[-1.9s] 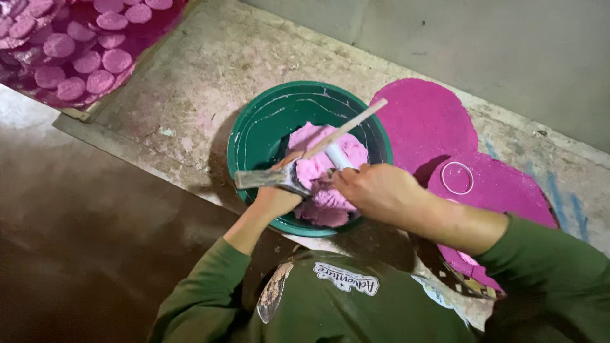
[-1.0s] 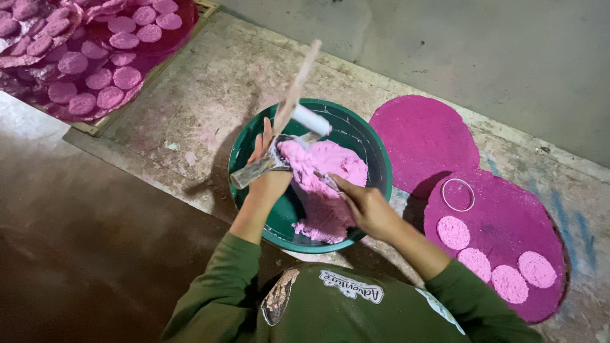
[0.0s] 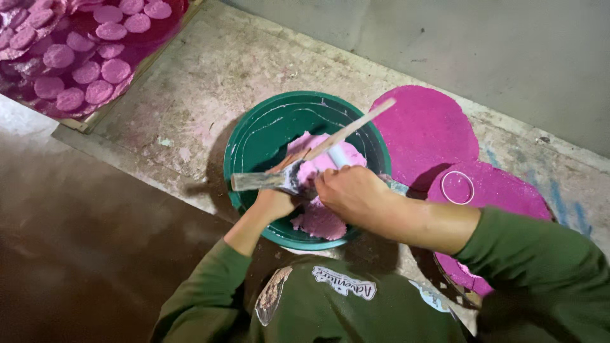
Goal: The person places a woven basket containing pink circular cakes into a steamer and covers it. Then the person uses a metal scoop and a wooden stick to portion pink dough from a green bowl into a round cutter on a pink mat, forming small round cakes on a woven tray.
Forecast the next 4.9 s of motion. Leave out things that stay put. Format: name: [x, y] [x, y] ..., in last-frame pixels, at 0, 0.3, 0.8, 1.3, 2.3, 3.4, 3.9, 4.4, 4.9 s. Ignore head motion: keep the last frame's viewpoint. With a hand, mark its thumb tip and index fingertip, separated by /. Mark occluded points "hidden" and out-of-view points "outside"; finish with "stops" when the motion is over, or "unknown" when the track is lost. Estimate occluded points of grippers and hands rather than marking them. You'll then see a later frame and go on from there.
wooden press handle with brass cylinder: [288, 178] [272, 178] [269, 165] [269, 151] [401, 259] [601, 292] [602, 300] [501, 263] [462, 237]
wooden press handle with white plunger: [335, 140] [321, 130] [295, 102] [280, 94] [494, 327] outside outside [549, 286] [498, 237]
flat wooden stick: [351, 181] [326, 166] [294, 146] [312, 169] [332, 180] stops
white ring cutter: [457, 188] [457, 188] [457, 188] [457, 188] [457, 188] [457, 188] [439, 235] [438, 241] [438, 241]
woven tray with pink mat: [492, 229] [492, 229] [492, 229] [492, 229] [492, 229] [481, 249] [499, 249] stops
left hand: [308, 189]/[306, 148] [295, 178]/[292, 137] [287, 158]/[274, 131] [291, 152]/[269, 122] [419, 277]/[421, 254] [409, 240]/[402, 225] [421, 252]/[436, 211] [462, 225]/[464, 194] [433, 176]/[442, 173]
right hand: [338, 190]/[336, 180] [349, 184]/[343, 170] [329, 182]/[318, 158] [331, 188]/[319, 167] [474, 320]/[510, 325] outside/[561, 326] outside/[558, 330] [555, 336]/[499, 313] [525, 267]/[503, 296]

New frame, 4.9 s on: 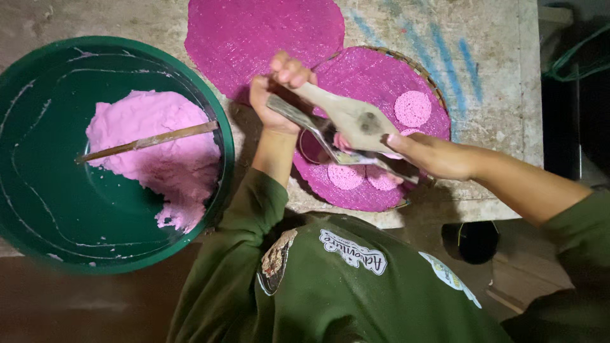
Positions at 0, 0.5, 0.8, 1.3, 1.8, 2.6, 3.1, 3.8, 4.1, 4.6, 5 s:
wooden press handle with brass cylinder: [326, 136] [313, 137] [315, 123] [318, 131] [307, 120] [442, 111] [354, 108] [321, 107] [324, 88] [333, 93] [333, 77]
wooden press handle with white plunger: [360, 120] [343, 129] [343, 116] [346, 121] [336, 112] [481, 118] [385, 104] [340, 93] [345, 77] [349, 80] [349, 64]
white ring cutter: [315, 145] [315, 145] [315, 145] [315, 145] [315, 145] [322, 113] [329, 106] stops
left hand: [268, 77]/[275, 69] [254, 80]/[269, 82] [255, 55]/[270, 61] [264, 68]/[273, 70] [252, 50]/[266, 53] [320, 141]/[316, 81] [295, 52]/[333, 41] [251, 43]/[275, 60] [255, 19]/[278, 39] [260, 26]/[283, 44] [261, 10]/[285, 26]
right hand: [391, 141]/[387, 172] [367, 144]/[374, 163] [363, 136]/[365, 139] [366, 138]/[376, 160] [357, 132]/[357, 134] [483, 163]/[436, 132] [411, 128]/[392, 153] [365, 100]/[372, 119] [366, 90]/[376, 102] [370, 90]/[378, 106] [371, 77]/[378, 91]

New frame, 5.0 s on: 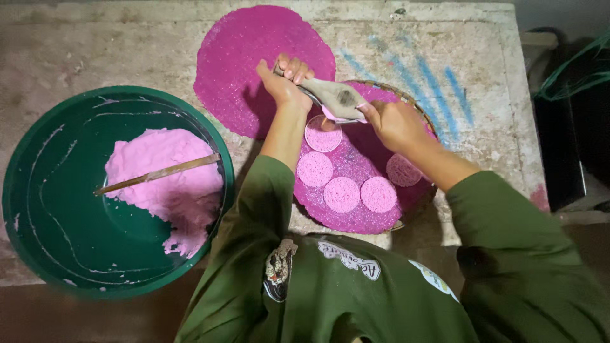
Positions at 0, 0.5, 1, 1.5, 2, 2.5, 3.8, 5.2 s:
wooden press handle with brass cylinder: [327, 110] [335, 108] [381, 112] [436, 141] [311, 266] [178, 276] [94, 244] [119, 211]
wooden press handle with white plunger: [341, 97] [351, 96] [399, 105] [456, 139] [350, 283] [293, 324] [47, 176] [135, 133]
flat wooden stick: [158, 173] [158, 173] [158, 173] [158, 173] [158, 173] [158, 173] [196, 184] [98, 199]
white ring cutter: [323, 133] [322, 132] [321, 133] [352, 141] [358, 138] stops
left hand: [261, 57]/[282, 69] [294, 95]/[307, 103] [321, 146]/[307, 104] [352, 165]/[349, 109] [347, 267]/[359, 253] [177, 280]/[191, 260] [121, 226]/[124, 227] [148, 205]/[130, 173]
right hand: [361, 108]/[370, 120] [375, 109]/[378, 125] [413, 134]/[390, 149] [453, 175]/[426, 181] [382, 296]/[401, 242] [313, 309]/[322, 271] [232, 178]/[203, 178] [127, 208]/[121, 200]

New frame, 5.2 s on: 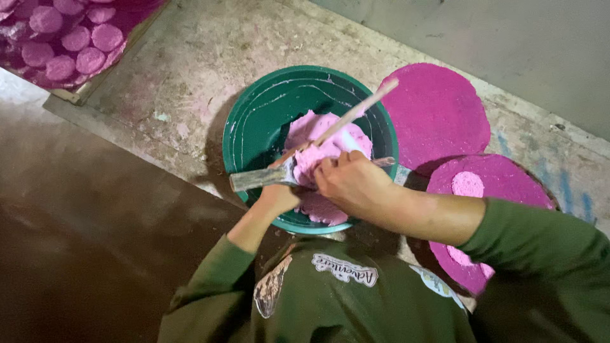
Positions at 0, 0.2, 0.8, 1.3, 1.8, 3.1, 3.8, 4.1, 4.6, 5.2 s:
wooden press handle with brass cylinder: [288, 172] [271, 168] [263, 150] [276, 134] [290, 156] [287, 156] [266, 142] [260, 141] [265, 129] [241, 135]
wooden press handle with white plunger: [339, 125] [318, 115] [281, 78] [263, 58] [325, 100] [335, 107] [292, 91] [278, 70] [276, 63] [270, 56]
flat wooden stick: [357, 163] [337, 160] [296, 125] [312, 133] [333, 146] [348, 155] [322, 140] [295, 139] [312, 151] [327, 109]
left hand: [308, 180]/[314, 150] [300, 168]/[298, 141] [283, 134]/[269, 109] [292, 127]/[274, 103] [301, 147]/[287, 110] [307, 150]/[310, 123] [285, 137]/[273, 104] [282, 131]/[261, 102] [284, 127]/[252, 95] [268, 154]/[269, 138]
right hand: [335, 177]/[334, 168] [384, 176]/[373, 163] [339, 153]/[330, 129] [333, 154]/[323, 132] [340, 156]/[336, 148] [327, 164]/[327, 153] [355, 157]/[344, 146] [323, 167]/[306, 137] [326, 165]/[309, 144] [350, 126]/[337, 105]

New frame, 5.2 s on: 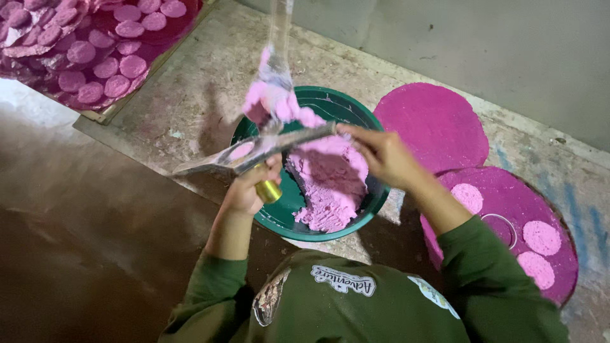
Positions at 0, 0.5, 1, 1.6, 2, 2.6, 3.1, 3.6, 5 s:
wooden press handle with brass cylinder: [248, 153] [268, 147] [306, 162] [322, 184] [409, 253] [553, 265] outside [534, 284] [493, 246]
wooden press handle with white plunger: [276, 81] [278, 69] [319, 87] [393, 140] [513, 292] outside outside [588, 295] [522, 248]
flat wooden stick: [329, 129] [346, 157] [326, 133] [323, 180] [322, 207] stops
white ring cutter: [497, 232] [497, 232] [497, 232] [497, 232] [497, 232] [498, 245] [499, 255] [528, 256] [528, 256]
left hand: [272, 171]/[275, 156] [299, 166]/[283, 129] [325, 184]/[326, 167] [328, 209]/[340, 206] [414, 275]/[424, 250] [546, 291]/[579, 259] [466, 261]/[475, 257] [510, 194]/[550, 204] [475, 176]/[480, 183]
right hand: [351, 145]/[339, 125] [350, 165]/[343, 145] [340, 157]/[330, 130] [410, 168]/[376, 122] [506, 305]/[549, 283] outside/[569, 329] outside [597, 325]/[541, 341] [545, 276]/[533, 309]

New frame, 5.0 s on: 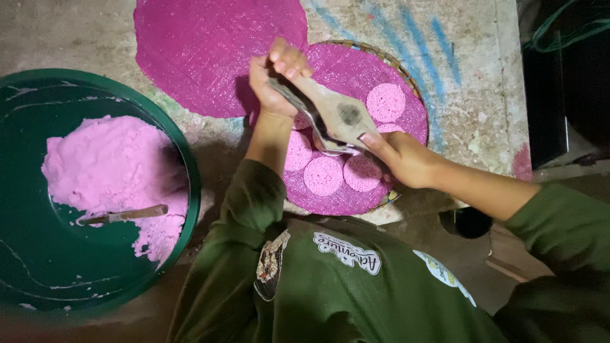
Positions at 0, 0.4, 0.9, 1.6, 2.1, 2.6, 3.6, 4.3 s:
wooden press handle with brass cylinder: [319, 129] [325, 119] [331, 112] [479, 153] [458, 145] [412, 135] [275, 122] [276, 110]
wooden press handle with white plunger: [344, 113] [349, 103] [368, 121] [510, 168] [489, 155] [445, 142] [294, 102] [293, 96]
white ring cutter: [329, 141] [329, 141] [329, 141] [329, 141] [329, 141] [284, 145] [292, 132] [292, 132]
woven tray with pink mat: [341, 129] [341, 129] [341, 129] [341, 129] [332, 127] [323, 126] stops
left hand: [268, 53]/[275, 62] [273, 43]/[280, 50] [304, 87]/[305, 67] [314, 72]/[294, 42] [254, 128]/[249, 114] [290, 157]/[256, 115] [182, 60]/[211, 77] [187, 52]/[214, 71]
right hand: [368, 135]/[377, 164] [373, 125]/[384, 153] [391, 153]/[376, 149] [495, 208]/[452, 183] [479, 195]/[430, 171] [442, 184]/[401, 164] [323, 116]/[336, 130] [317, 113]/[327, 113]

